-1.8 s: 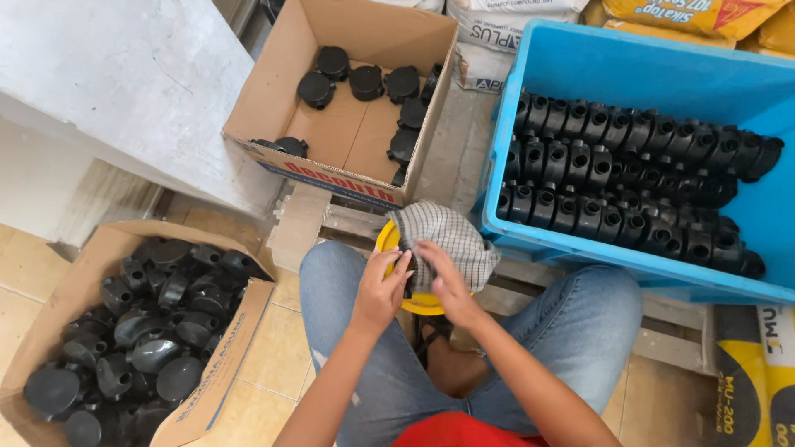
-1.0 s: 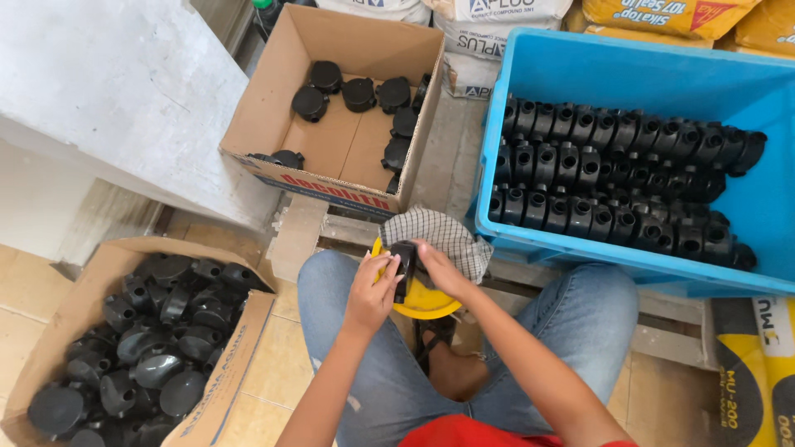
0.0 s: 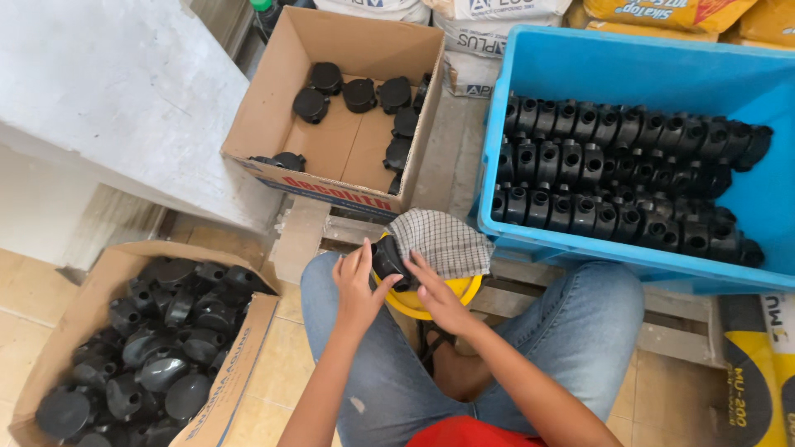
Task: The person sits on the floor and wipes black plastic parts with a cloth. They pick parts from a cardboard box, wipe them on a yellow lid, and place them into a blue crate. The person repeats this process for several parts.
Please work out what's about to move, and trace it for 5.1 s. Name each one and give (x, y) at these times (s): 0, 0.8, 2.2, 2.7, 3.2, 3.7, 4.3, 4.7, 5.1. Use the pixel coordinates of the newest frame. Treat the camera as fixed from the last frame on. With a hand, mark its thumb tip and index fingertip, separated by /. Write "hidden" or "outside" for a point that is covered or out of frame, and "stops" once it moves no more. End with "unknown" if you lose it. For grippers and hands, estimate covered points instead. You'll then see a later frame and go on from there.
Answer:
black round plastic junction box: (390, 262) (374, 282) (420, 263) (419, 264) (421, 253) (425, 254) (420, 256) (411, 247) (414, 255)
gray checkered cloth: (442, 243) (435, 241) (452, 235) (455, 235) (459, 235) (452, 231) stops
left hand: (400, 275)/(366, 241) (387, 289)/(375, 258) (436, 288)/(400, 252) (437, 290)/(399, 256) (423, 270)/(413, 242) (437, 265)/(411, 248) (429, 270)/(407, 251) (417, 260)/(396, 246) (422, 269)/(401, 251)
right hand: (417, 286)/(402, 261) (377, 298)/(368, 267) (427, 255)/(426, 236) (415, 265)/(423, 237) (428, 264)/(431, 228) (426, 267)/(434, 229) (423, 267)/(426, 233) (431, 274)/(427, 240) (418, 268)/(417, 233)

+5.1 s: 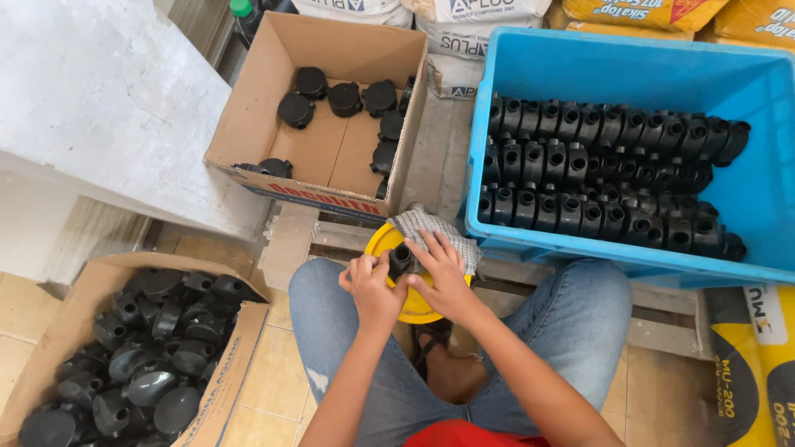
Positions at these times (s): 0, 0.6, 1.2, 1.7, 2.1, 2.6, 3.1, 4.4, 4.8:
black round plastic junction box: (401, 261) (407, 261) (391, 270) (399, 273) (407, 279) (411, 266) (405, 263) (410, 261) (504, 216)
left hand: (410, 274)/(389, 257) (414, 274)/(393, 258) (391, 283)/(369, 271) (400, 287)/(376, 269) (399, 270)/(382, 264) (410, 287)/(411, 268) (405, 273)/(385, 257) (405, 265)/(384, 244) (498, 214)/(486, 187)
right hand: (405, 275)/(404, 239) (420, 261)/(415, 232) (428, 262)/(431, 269) (427, 262)/(434, 277) (434, 256)/(452, 278) (439, 254)/(440, 269) (448, 244)/(449, 259) (418, 271)/(429, 231) (530, 230)/(541, 201)

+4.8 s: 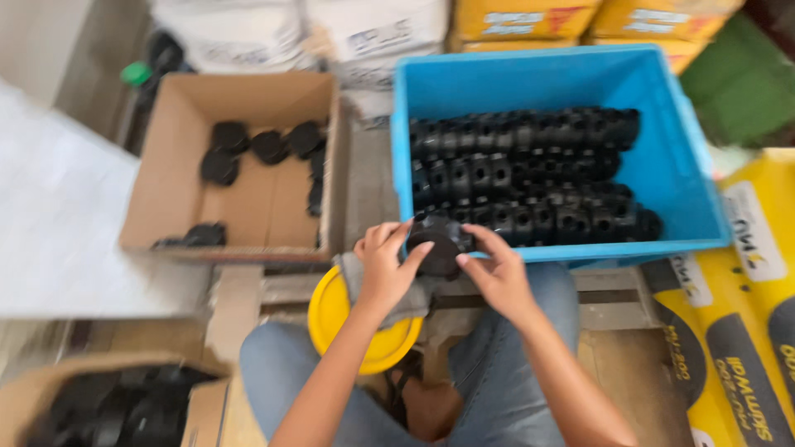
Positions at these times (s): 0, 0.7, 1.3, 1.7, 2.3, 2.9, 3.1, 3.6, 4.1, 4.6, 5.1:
black round plastic junction box: (437, 246) (516, 183) (521, 180) (532, 168) stops
black round plastic junction box: (220, 166) (220, 166) (220, 166) (220, 166) (220, 166) (228, 172) (214, 151) (323, 266) (352, 298) stops
gray checkered cloth: (395, 293) (395, 293) (395, 293) (395, 293) (395, 293) (395, 293) (395, 293) (395, 293) (397, 270) (385, 261) (394, 274)
left hand: (429, 247)/(413, 222) (508, 198)/(507, 168) (508, 199)/(506, 169) (409, 177)/(404, 139) (239, 203)/(208, 176) (232, 195)/(204, 173) (230, 176)/(193, 153) (339, 291)/(295, 247) (364, 324)/(325, 277) stops
right hand: (463, 257)/(467, 227) (519, 188)/(528, 173) (515, 182)/(532, 160) (406, 167)/(407, 130) (233, 200)/(225, 164) (239, 190)/(236, 164) (232, 173)/(229, 142) (335, 297)/(338, 249) (382, 322)/(382, 287) (398, 283)/(391, 277) (367, 320)/(355, 301)

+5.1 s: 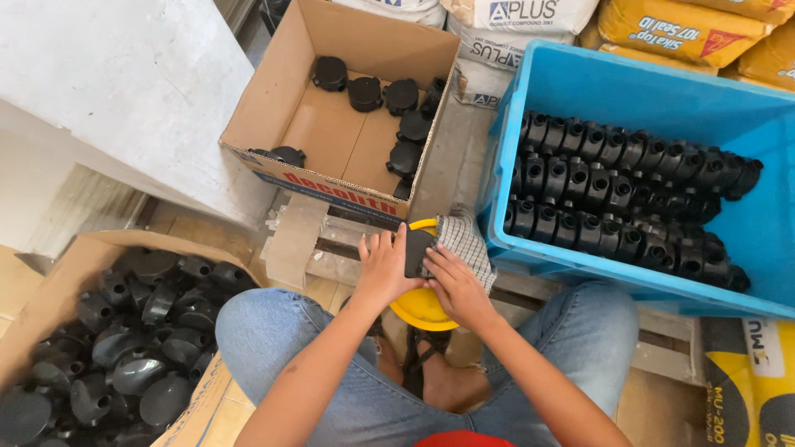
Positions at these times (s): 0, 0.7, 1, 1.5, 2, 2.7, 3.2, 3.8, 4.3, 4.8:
black round plastic junction box: (419, 253) (419, 253) (421, 251) (417, 251) (417, 248) (430, 254) (434, 258) (440, 261) (428, 249) (429, 250)
left hand: (425, 283)/(402, 227) (413, 280)/(406, 228) (421, 281)/(401, 226) (417, 275)/(401, 227) (419, 276)/(406, 228) (428, 283)/(408, 246) (439, 288)/(416, 279) (450, 288)/(420, 231) (442, 275)/(407, 228) (429, 281)/(409, 228)
right hand: (428, 281)/(421, 261) (414, 298)/(415, 258) (420, 274)/(432, 236) (411, 257)/(422, 224) (408, 256)/(418, 222) (429, 267)/(442, 233) (435, 258)/(439, 229) (444, 258)/(449, 233) (441, 286)/(443, 275) (441, 261)/(439, 261)

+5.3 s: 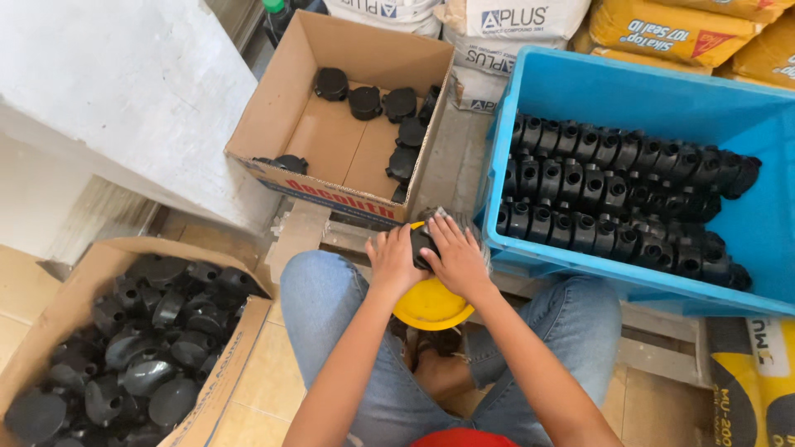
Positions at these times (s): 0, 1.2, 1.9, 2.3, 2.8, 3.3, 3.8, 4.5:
black round plastic junction box: (422, 247) (422, 246) (430, 245) (424, 247) (434, 238) (449, 240) (443, 249) (450, 244)
left hand: (425, 274)/(407, 226) (426, 270)/(406, 231) (428, 277)/(407, 232) (424, 274)/(407, 228) (421, 266)/(425, 220) (431, 264)/(450, 243) (441, 266)/(458, 248) (441, 274)/(452, 250)
right hand: (423, 252)/(429, 223) (423, 257)/(425, 229) (435, 275)/(446, 242) (416, 272)/(420, 237) (437, 270)/(440, 234) (468, 244)/(468, 234) (465, 257)/(448, 230) (473, 240)/(457, 231)

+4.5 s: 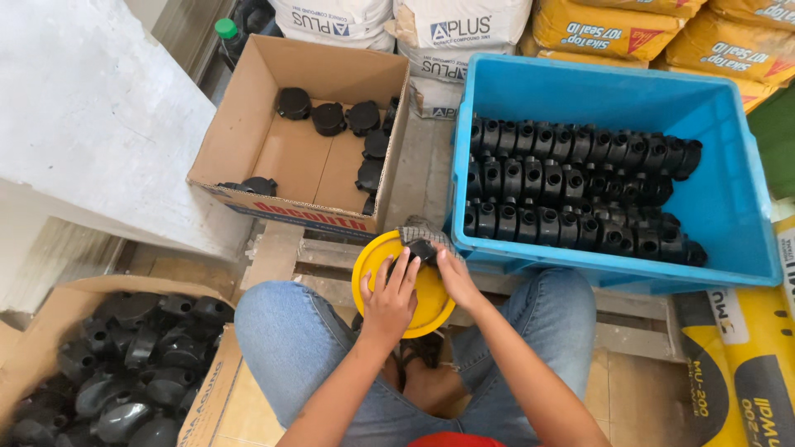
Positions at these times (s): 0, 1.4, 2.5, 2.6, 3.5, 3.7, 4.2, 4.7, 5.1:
black round plastic junction box: (417, 255) (404, 262) (413, 266) (413, 266) (408, 276) (409, 273) (405, 267) (404, 268) (398, 267)
gray checkered cloth: (432, 238) (436, 252) (436, 250) (434, 249) (418, 240) (416, 241) (434, 254) stops
left hand: (412, 285)/(419, 260) (409, 276)/(395, 255) (421, 291)/(417, 268) (421, 291)/(419, 269) (411, 290)/(404, 266) (412, 292)/(408, 269) (408, 293)/(403, 268) (407, 294)/(399, 268) (402, 293)/(391, 269)
right hand: (439, 248)/(424, 241) (417, 284)/(414, 247) (432, 315)/(427, 267) (435, 293)/(421, 255) (441, 271)/(397, 258) (435, 253)/(394, 249) (425, 276)/(412, 248) (419, 280)/(407, 252) (416, 304)/(404, 264)

